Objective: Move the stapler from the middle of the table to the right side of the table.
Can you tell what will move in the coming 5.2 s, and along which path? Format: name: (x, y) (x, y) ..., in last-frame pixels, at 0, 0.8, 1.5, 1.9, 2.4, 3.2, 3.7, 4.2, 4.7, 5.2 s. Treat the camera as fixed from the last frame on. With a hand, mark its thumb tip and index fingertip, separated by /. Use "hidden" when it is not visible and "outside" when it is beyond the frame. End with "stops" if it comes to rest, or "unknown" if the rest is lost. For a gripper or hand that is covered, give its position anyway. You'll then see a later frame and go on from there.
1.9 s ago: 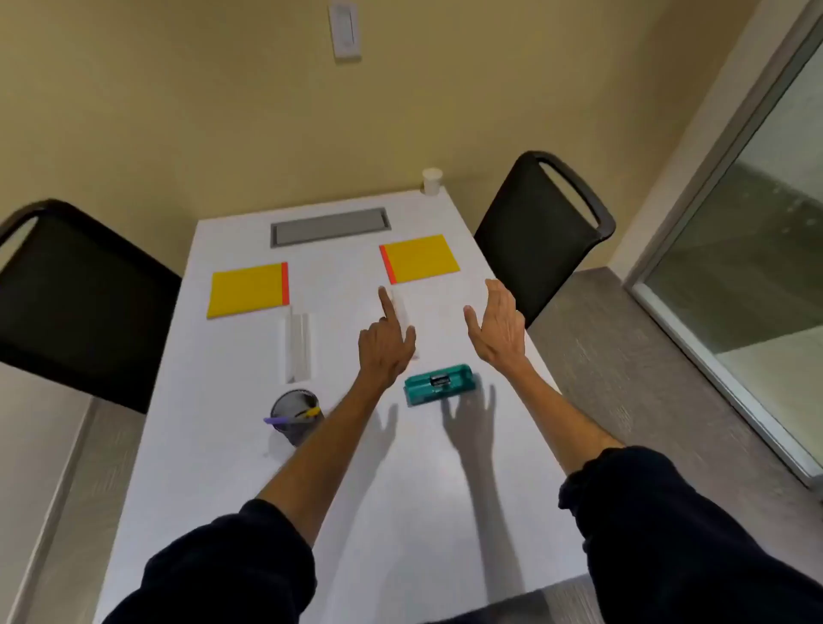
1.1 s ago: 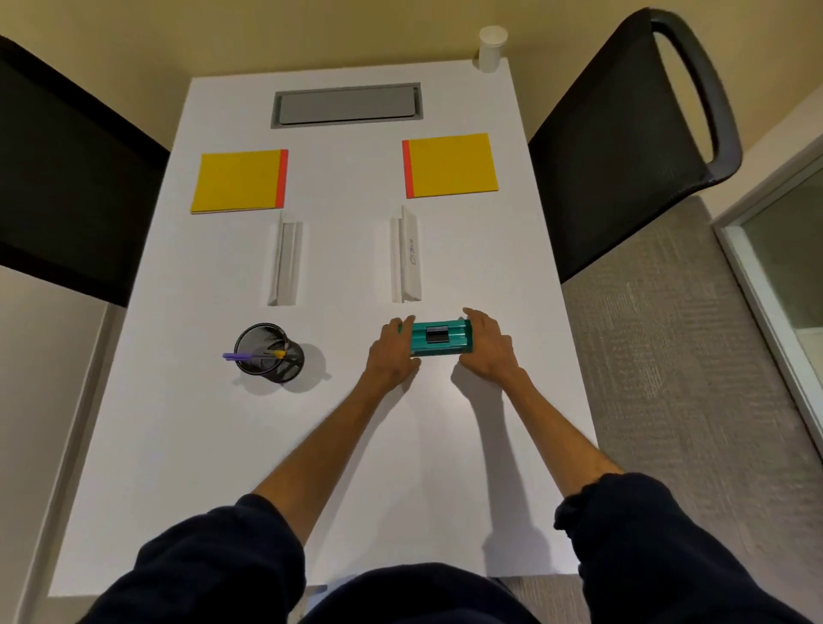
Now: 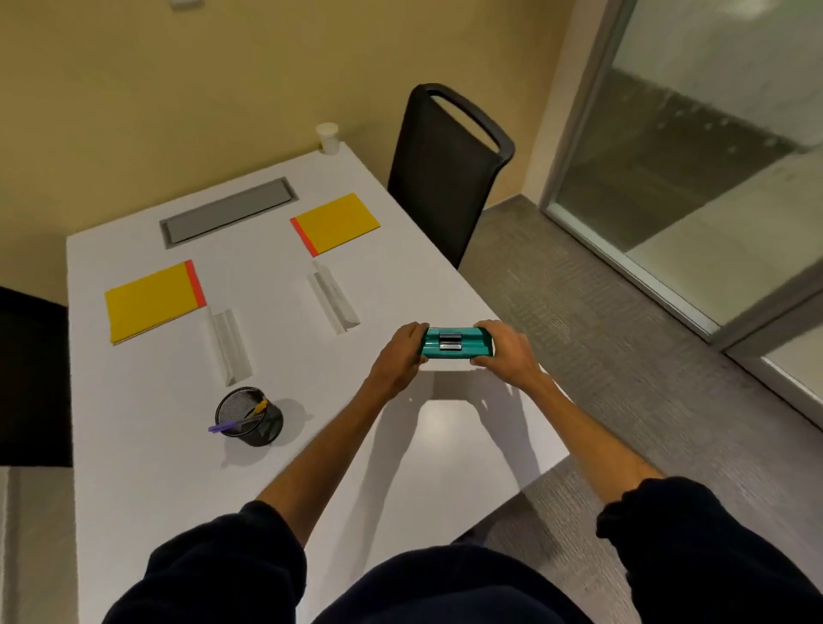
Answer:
teal stapler: (455, 342) (641, 391) outside outside outside (729, 145) (662, 120) (577, 83) (512, 76) (456, 55)
left hand: (429, 355)/(430, 328) (599, 387)/(615, 358) (787, 395)/(794, 357) (800, 337)/(799, 302) (797, 241)/(793, 215) (709, 160)/(699, 141) (647, 138)/(632, 122) (567, 101)/(553, 88) (507, 93)/(491, 80) (453, 70)/(438, 61)
right hand: (471, 361)/(477, 331) (652, 421)/(674, 384) outside outside outside (745, 158)/(738, 137) (676, 128)/(665, 108) (591, 90)/(580, 75) (523, 81)/(510, 66) (469, 58)/(454, 45)

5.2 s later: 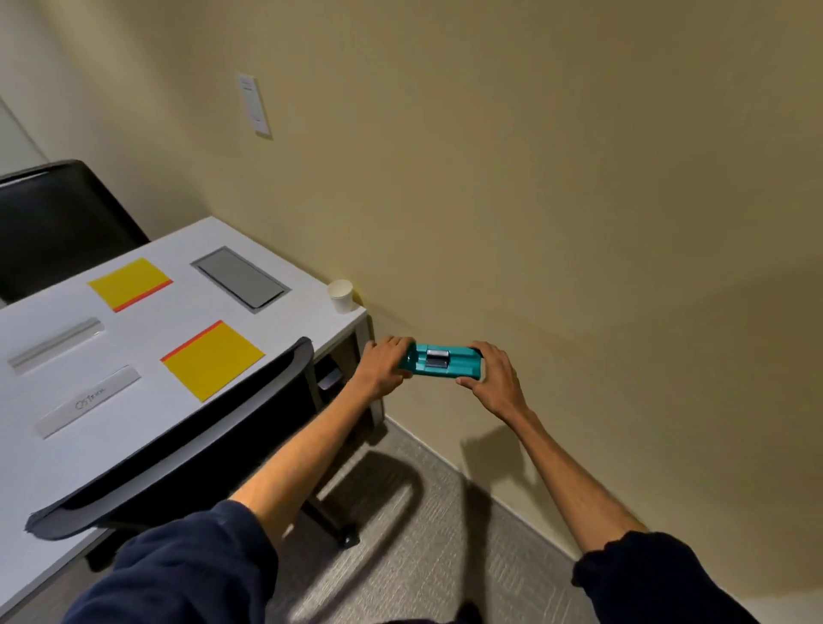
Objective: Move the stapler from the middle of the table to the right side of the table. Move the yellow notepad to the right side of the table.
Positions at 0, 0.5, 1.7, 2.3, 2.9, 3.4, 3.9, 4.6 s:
teal stapler: (441, 360) (375, 289) (277, 261) stops
left hand: (409, 371)/(414, 341) (351, 300)/(346, 275) (259, 265)/(253, 252) (249, 264)/(245, 244) (257, 269)/(233, 267) (259, 281)/(236, 278) (247, 282)/(229, 282) (191, 337)/(176, 344)
right hand: (458, 382)/(469, 348) (395, 300)/(400, 270) (294, 258)/(286, 240) (278, 264)/(278, 251) (267, 261)/(280, 250) (265, 266)/(282, 255) (260, 267)/(271, 256) (226, 305)/(231, 299)

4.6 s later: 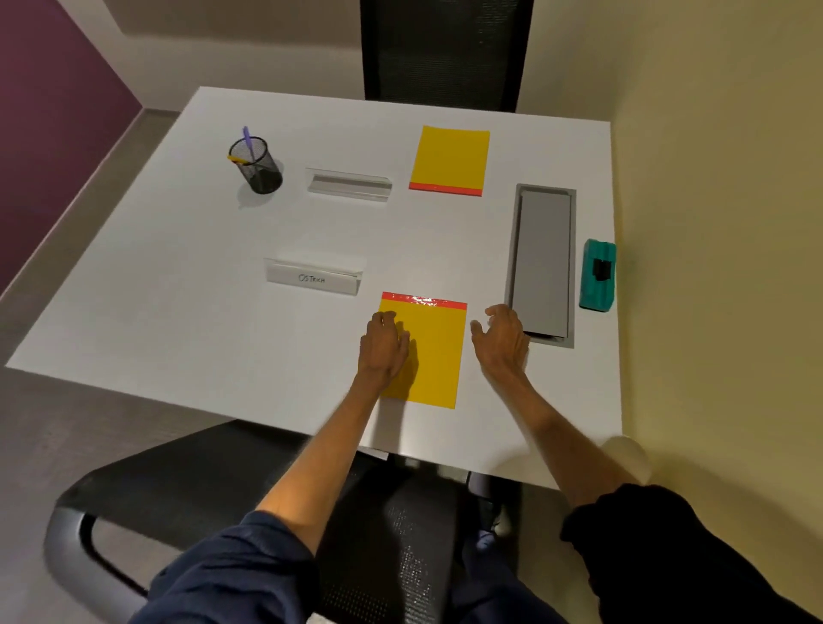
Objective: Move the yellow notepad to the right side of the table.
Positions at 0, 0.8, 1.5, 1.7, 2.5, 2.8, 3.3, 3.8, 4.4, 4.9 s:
yellow notepad with red binding: (419, 349) (419, 349) (419, 342) (420, 327) (448, 323) (491, 315) (550, 335) (562, 361) stops
left hand: (405, 330)/(392, 315) (389, 387)/(380, 362) (387, 356)/(373, 340) (394, 338)/(381, 320) (405, 303)/(401, 300) (451, 326)/(436, 303) (512, 341)/(498, 319) (532, 366)/(508, 336) (524, 387)/(509, 327) (524, 387)/(519, 353)
right hand: (475, 321)/(489, 314) (450, 374)/(462, 359) (447, 369)/(461, 363) (450, 350)/(464, 341) (488, 291)/(502, 289) (550, 311)/(540, 316) (580, 342)/(610, 328) (582, 377)/(613, 358) (581, 379)/(595, 350) (567, 377)/(586, 348)

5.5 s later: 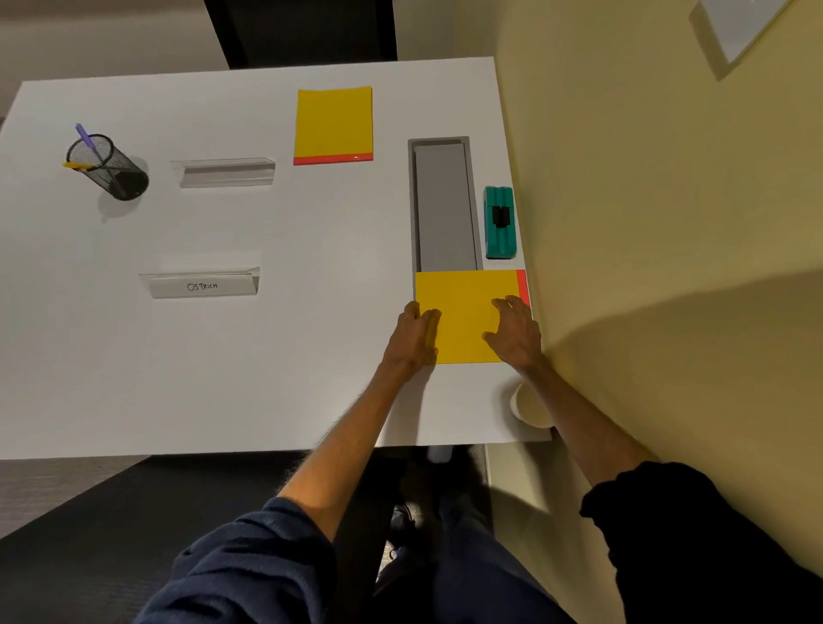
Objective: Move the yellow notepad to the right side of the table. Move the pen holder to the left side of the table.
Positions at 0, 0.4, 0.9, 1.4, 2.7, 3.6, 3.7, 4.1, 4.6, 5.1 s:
left hand: (438, 352)/(432, 311) (410, 333)/(410, 296) (368, 328)/(355, 290) (224, 350)/(202, 317) outside outside outside outside outside outside
right hand: (485, 334)/(497, 301) (468, 320)/(481, 290) (427, 303)/(442, 274) (308, 308)/(327, 267) outside outside outside outside outside outside

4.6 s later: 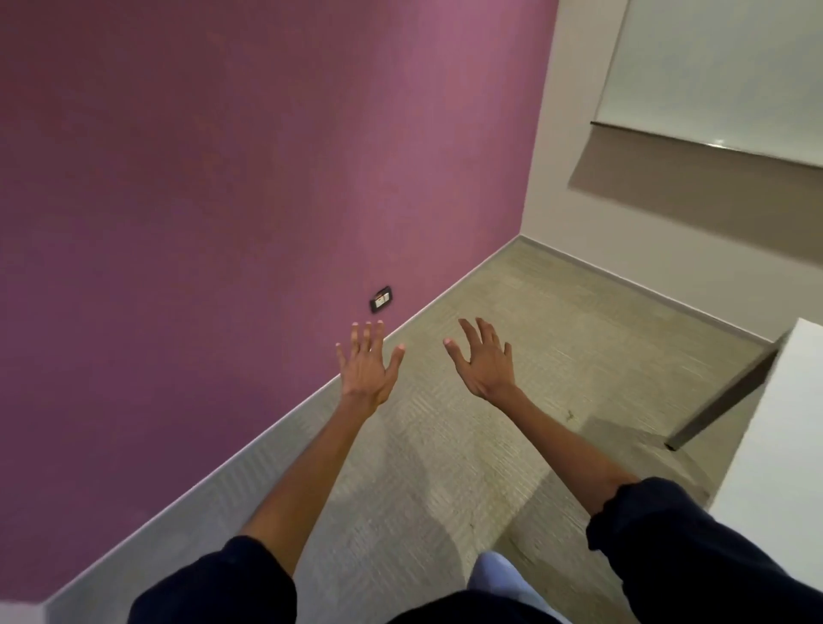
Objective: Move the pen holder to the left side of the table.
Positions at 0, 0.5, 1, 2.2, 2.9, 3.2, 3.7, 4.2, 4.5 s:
left hand: (399, 344)/(375, 319) (490, 253)/(468, 235) (578, 205)/(565, 190) (761, 160)/(762, 145) outside outside outside outside outside
right hand: (450, 340)/(464, 321) (519, 242)/(533, 234) (605, 205)/(624, 202) (789, 173)/(816, 180) outside outside outside outside outside

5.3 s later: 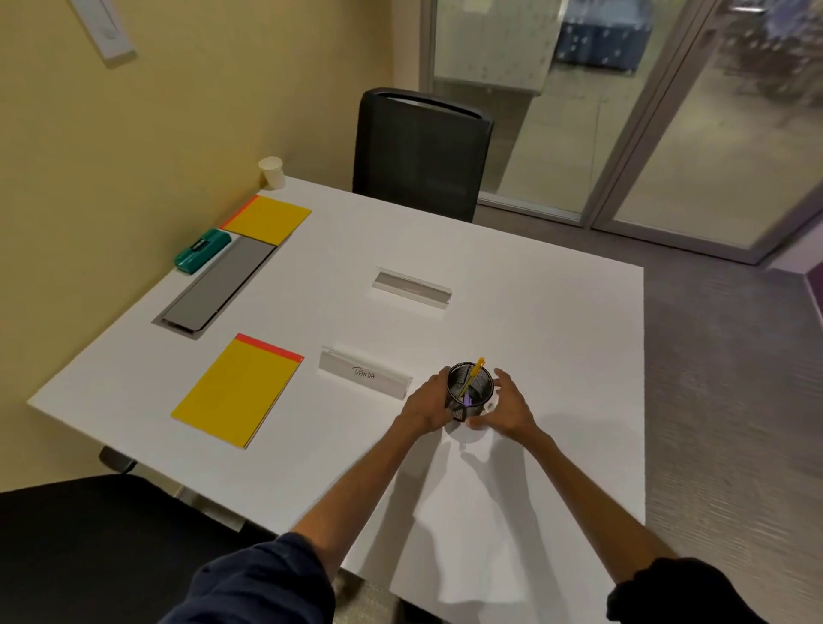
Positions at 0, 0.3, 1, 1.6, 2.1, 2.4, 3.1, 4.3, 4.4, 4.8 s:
black mesh pen holder with pens: (468, 391) (469, 390) (456, 396) (375, 433) (201, 445) (62, 449) (21, 386) (144, 287) (150, 284) (162, 284)
left hand: (453, 410)/(446, 367) (463, 405)/(452, 375) (448, 428)/(438, 389) (378, 486)/(346, 431) (177, 507)/(138, 449) (10, 520)/outside outside (100, 298)/(98, 278) (112, 292)/(110, 275) (127, 289)/(128, 270)
right hand: (467, 425)/(495, 372) (464, 417)/(479, 380) (458, 434)/(473, 384) (374, 491)/(390, 416) (174, 509)/(197, 425) (2, 519)/(45, 427) outside (114, 301)/(137, 269) (121, 296)/(143, 265) (137, 293)/(161, 264)

